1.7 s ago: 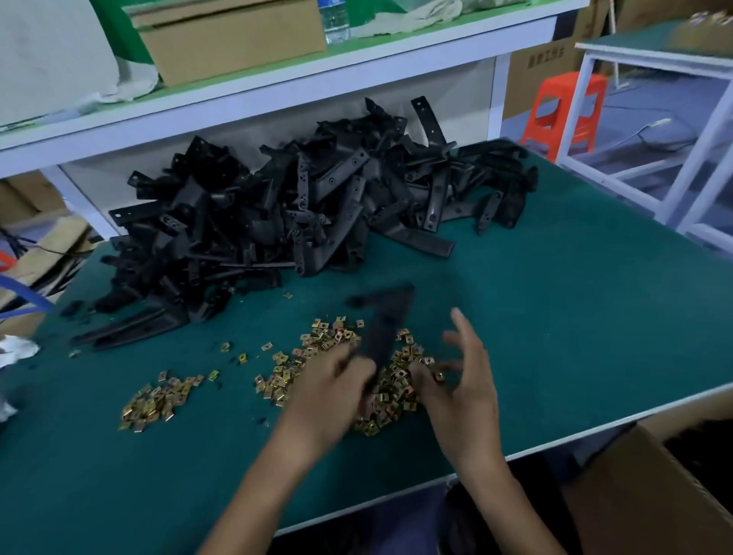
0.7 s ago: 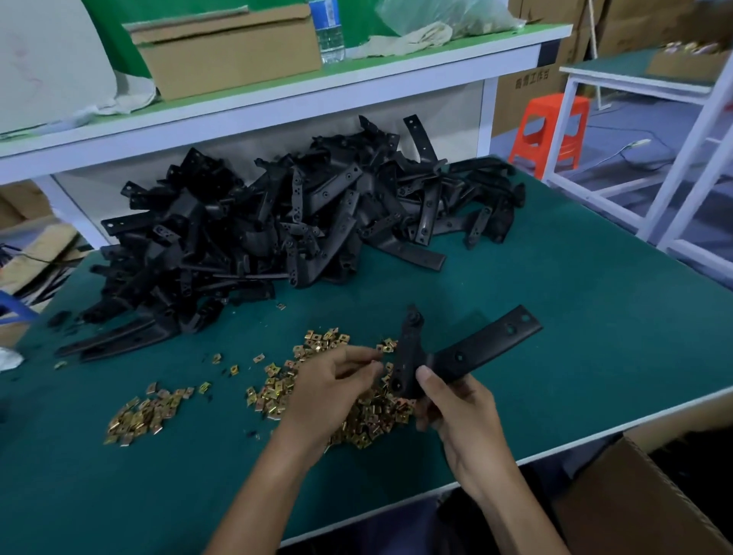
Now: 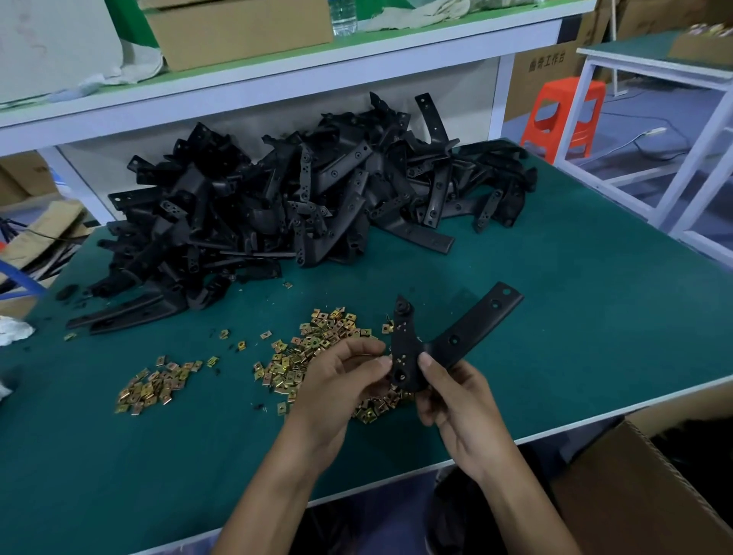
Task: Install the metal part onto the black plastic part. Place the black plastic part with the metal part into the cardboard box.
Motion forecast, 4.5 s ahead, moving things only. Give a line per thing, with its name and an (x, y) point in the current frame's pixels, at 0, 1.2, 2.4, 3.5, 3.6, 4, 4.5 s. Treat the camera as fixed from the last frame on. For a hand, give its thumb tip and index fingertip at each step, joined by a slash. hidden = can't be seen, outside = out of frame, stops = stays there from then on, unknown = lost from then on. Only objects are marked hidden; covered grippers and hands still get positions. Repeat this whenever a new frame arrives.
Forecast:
black plastic bracket: (330, 235) (330, 235) (330, 235) (330, 235) (330, 235) (330, 235) (345, 208)
brass metal clip: (388, 359) (387, 362) (385, 383) hidden hidden hidden hidden
left hand: (386, 364)/(384, 351) (343, 312)/(347, 315) (369, 352)/(364, 330) (400, 366)/(411, 358) (391, 367)/(403, 360) (349, 282)/(352, 290) (344, 241)/(327, 257)
right hand: (419, 359)/(417, 366) (408, 358)/(404, 365) (406, 365)/(401, 377) (704, 429)/(699, 413) (617, 385)/(620, 370) (434, 352)/(431, 343) (433, 351)/(431, 348)

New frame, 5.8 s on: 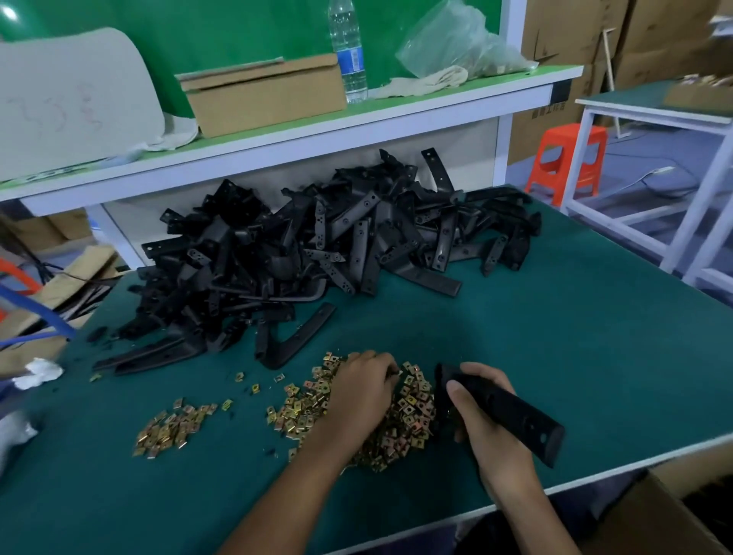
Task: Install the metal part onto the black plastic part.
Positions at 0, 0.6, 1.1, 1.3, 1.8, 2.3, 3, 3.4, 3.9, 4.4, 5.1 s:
black plastic bracket: (495, 403) (477, 413) (471, 408) (467, 409) (466, 411) (454, 407) (472, 407) (468, 402) (465, 402) (465, 403) (459, 405)
brass metal clip: hidden hidden (403, 414) (403, 413) hidden hidden (411, 423) (417, 412) (413, 417) (416, 423) (414, 424)
left hand: (395, 368)/(397, 363) (374, 391)/(386, 403) (398, 416)/(410, 407) (404, 418)/(408, 405) (408, 423)/(407, 407) (410, 428)/(412, 409) (435, 413)/(413, 418) (354, 365)/(356, 372) (308, 375)/(309, 377) (374, 392)/(384, 382) (396, 389)/(399, 378)
right hand: (452, 385)/(463, 373) (427, 393)/(403, 382) (425, 403)/(409, 398) (422, 405)/(403, 400) (421, 406)/(399, 399) (404, 408)/(390, 403) (427, 397)/(399, 387) (428, 389)/(402, 376) (423, 390)/(399, 379) (421, 394)/(397, 385) (421, 396)/(396, 386)

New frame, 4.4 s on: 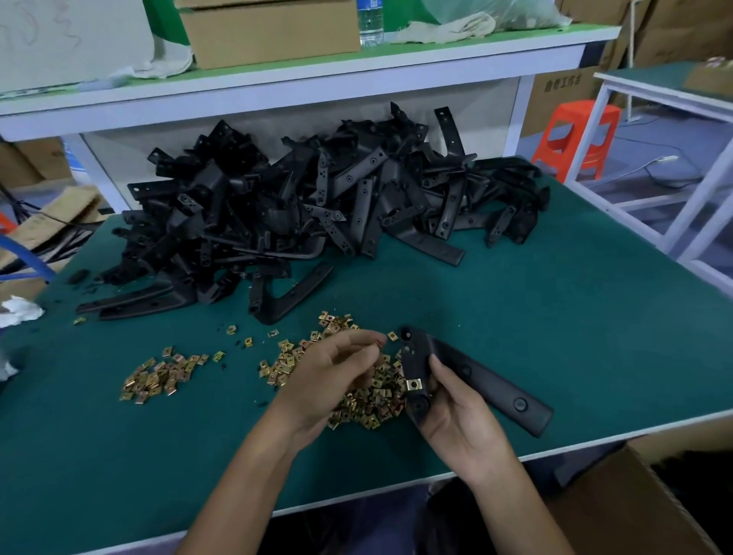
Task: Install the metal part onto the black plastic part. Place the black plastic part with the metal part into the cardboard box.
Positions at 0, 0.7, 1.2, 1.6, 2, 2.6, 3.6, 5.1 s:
black plastic bracket: (464, 368) (459, 370) (460, 370) (455, 373) (596, 412) hidden hidden hidden
black plastic bracket: (289, 299) (289, 299) (289, 299) (289, 299) (289, 299) (289, 306) (473, 365) (421, 393)
brass metal clip: (413, 385) (412, 386) (411, 382) (397, 385) (530, 415) hidden hidden hidden
brass metal clip: (379, 344) (393, 343) (397, 343) (459, 357) (530, 374) hidden hidden hidden
left hand: (374, 352)/(385, 343) (397, 350)/(401, 340) (398, 351)/(401, 344) (401, 349)/(411, 342) (407, 373)/(403, 352) (256, 308)/(244, 313) (392, 330)/(390, 328) (364, 422)/(359, 393)
right hand: (421, 358)/(396, 347) (421, 359)/(396, 348) (422, 357)/(398, 346) (414, 359)/(405, 343) (545, 400)/(549, 392) (480, 358)/(479, 350) (420, 354)/(430, 349) (379, 432)/(378, 405)

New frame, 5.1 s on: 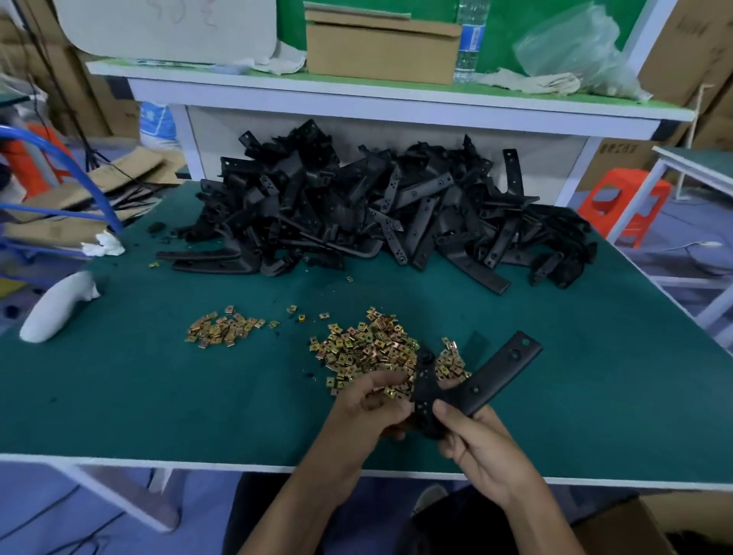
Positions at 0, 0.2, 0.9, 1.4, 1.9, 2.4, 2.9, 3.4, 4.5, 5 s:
black plastic bracket: (470, 391) (466, 390) (456, 401) (421, 380) (418, 376) (420, 377) (416, 377) (411, 381) hidden hidden
brass metal clip: (410, 405) (405, 400) (394, 403) (373, 385) (370, 381) (374, 398) (372, 403) (366, 409) hidden hidden
brass metal clip: hidden hidden hidden hidden hidden (333, 350) (364, 354) (357, 365) hidden hidden
left hand: (410, 407)/(408, 381) (410, 410)/(410, 394) (380, 377)/(389, 379) (303, 350)/(307, 342) (307, 349)/(309, 349) (335, 352)/(339, 360) (360, 366)/(363, 358) (362, 375)/(363, 355) (365, 361)/(371, 353) unknown
right hand: (431, 414)/(425, 394) (427, 413)/(422, 396) (412, 410)/(411, 395) (390, 383)/(382, 368) (385, 379)/(379, 364) (388, 379)/(381, 367) (387, 382)/(376, 372) (381, 390)/(374, 384) unknown

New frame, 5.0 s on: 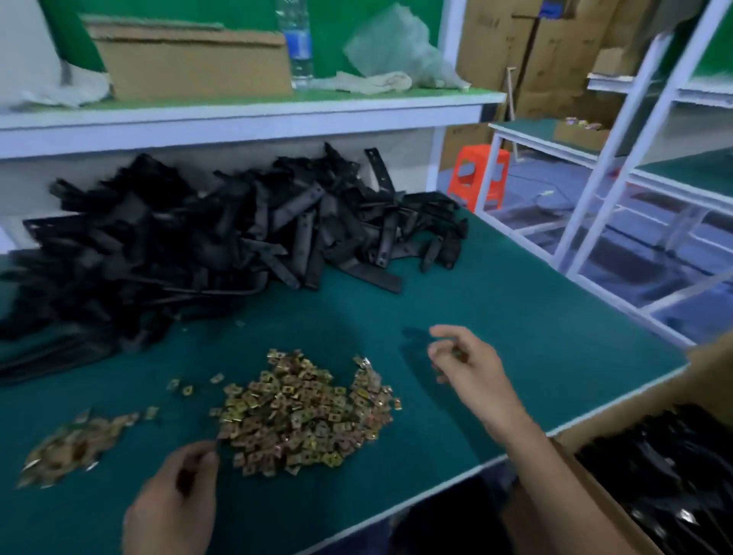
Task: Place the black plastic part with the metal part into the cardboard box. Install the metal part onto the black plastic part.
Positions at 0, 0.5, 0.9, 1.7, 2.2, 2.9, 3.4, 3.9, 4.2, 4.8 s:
black plastic bracket: hidden hidden hidden (314, 358) (321, 346) (368, 337) (378, 400) (376, 395) (362, 395) (364, 392)
heap of black plastic brackets: (240, 240) hidden hidden hidden (243, 259) stops

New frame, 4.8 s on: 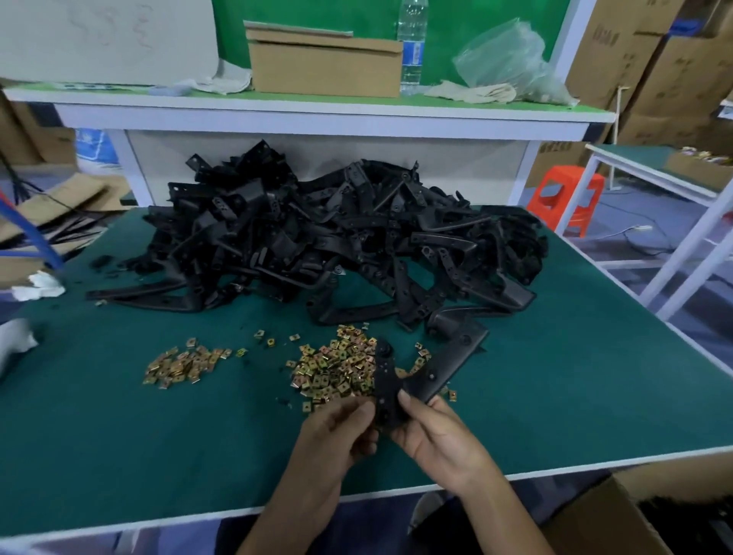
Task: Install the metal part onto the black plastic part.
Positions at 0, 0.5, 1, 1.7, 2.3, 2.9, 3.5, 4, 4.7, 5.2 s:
black plastic bracket: (424, 380) (417, 379) (416, 378) (440, 384) (444, 384) (442, 383) (441, 383) (434, 379) (427, 378) (428, 386)
brass metal clip: (371, 402) (366, 403) hidden hidden (385, 385) (384, 385) (385, 386) (393, 398) (382, 406) hidden
brass metal clip: hidden hidden hidden hidden hidden hidden hidden (364, 351) (385, 364) (378, 366)
left hand: (370, 411)/(377, 410) (370, 407)/(374, 419) (380, 406)/(376, 421) (390, 393)/(375, 389) (342, 348)/(342, 338) (336, 343)/(335, 343) (336, 344)/(341, 348) (360, 354)/(367, 349) (389, 366)/(379, 362) (392, 373)/(380, 372)
right hand: (388, 397)/(374, 381) (384, 402)/(372, 388) (385, 400)/(374, 387) (399, 380)/(386, 370) (407, 377)/(389, 365) (406, 377)/(391, 364) (406, 379)/(395, 366) (405, 380)/(384, 369) (396, 383)/(381, 378) (398, 384)/(381, 377)

